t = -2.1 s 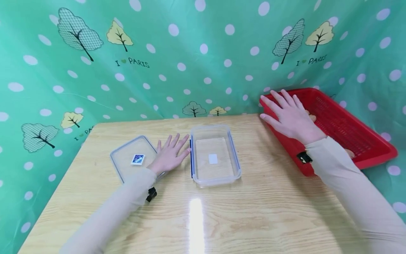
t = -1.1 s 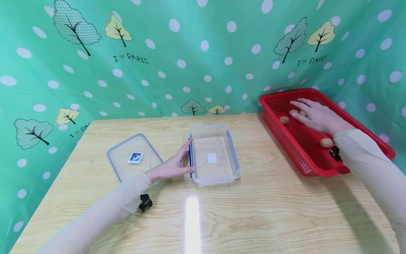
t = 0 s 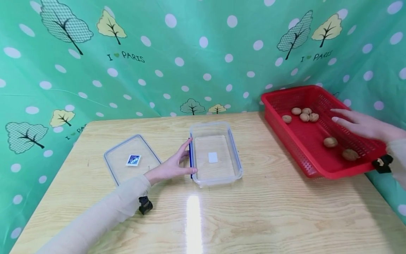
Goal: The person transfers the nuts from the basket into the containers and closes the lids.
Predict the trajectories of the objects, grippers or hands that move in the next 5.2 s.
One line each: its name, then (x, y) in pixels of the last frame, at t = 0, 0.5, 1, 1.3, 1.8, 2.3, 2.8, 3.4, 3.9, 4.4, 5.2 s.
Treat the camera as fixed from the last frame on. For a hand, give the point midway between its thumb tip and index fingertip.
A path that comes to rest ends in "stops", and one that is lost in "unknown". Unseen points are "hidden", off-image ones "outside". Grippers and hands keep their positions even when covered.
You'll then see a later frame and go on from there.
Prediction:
walnut: (350, 155) (350, 155) (350, 155) (340, 150) (325, 148) (323, 143) (321, 136) (314, 128) (306, 120) (289, 116) (252, 121)
right hand: (332, 115) (340, 130) (343, 144) (333, 145) (325, 146) (322, 144) (321, 139) (315, 128) (306, 120) (290, 115) (251, 121)

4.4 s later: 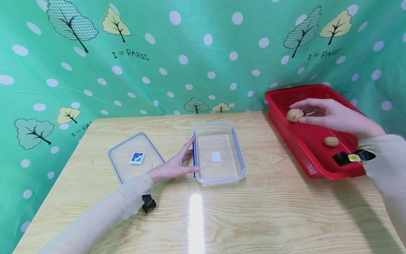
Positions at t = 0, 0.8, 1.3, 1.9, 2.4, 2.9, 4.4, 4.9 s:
walnut: (294, 115) (256, 120) (239, 128) (222, 135) (213, 138) (205, 137) (203, 139) (203, 139)
right hand: (295, 115) (255, 120) (238, 128) (220, 135) (210, 138) (203, 137) (217, 132) (240, 125)

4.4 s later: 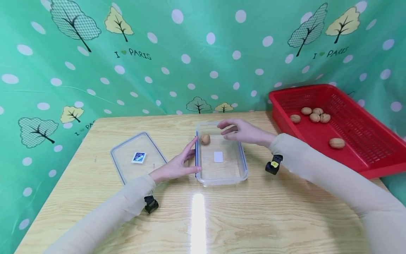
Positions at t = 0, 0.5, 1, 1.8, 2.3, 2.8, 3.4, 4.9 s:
walnut: (337, 143) (337, 143) (337, 143) (337, 143) (337, 143) (337, 143) (337, 143) (320, 120)
right hand: (219, 132) (242, 126) (266, 117) (304, 105) (315, 109) (325, 117) unknown

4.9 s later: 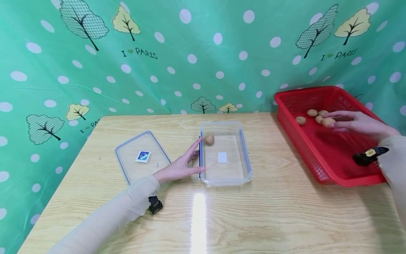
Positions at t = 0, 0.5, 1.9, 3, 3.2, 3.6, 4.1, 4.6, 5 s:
walnut: (328, 123) (323, 115) (269, 116) (236, 134) (233, 134) (227, 132) (221, 134) stops
right hand: (327, 120) (323, 114) (267, 116) (233, 135) (229, 135) (224, 133) (217, 134) stops

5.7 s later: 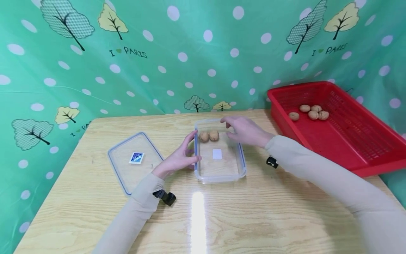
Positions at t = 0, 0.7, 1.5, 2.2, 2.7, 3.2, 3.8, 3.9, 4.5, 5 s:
right hand: (222, 128) (247, 111) (277, 97) (293, 96) (293, 101) (292, 105) (290, 109) (290, 109) (289, 110) (286, 119)

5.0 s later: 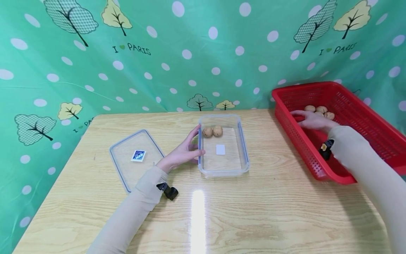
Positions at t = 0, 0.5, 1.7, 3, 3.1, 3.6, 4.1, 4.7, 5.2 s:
walnut: hidden hidden (297, 102) (280, 94) (277, 94) (261, 103) (248, 111) (235, 117) (231, 120)
right hand: (291, 119) (289, 120) (297, 100) (280, 92) (276, 93) (259, 101) (246, 109) (232, 116) (229, 119)

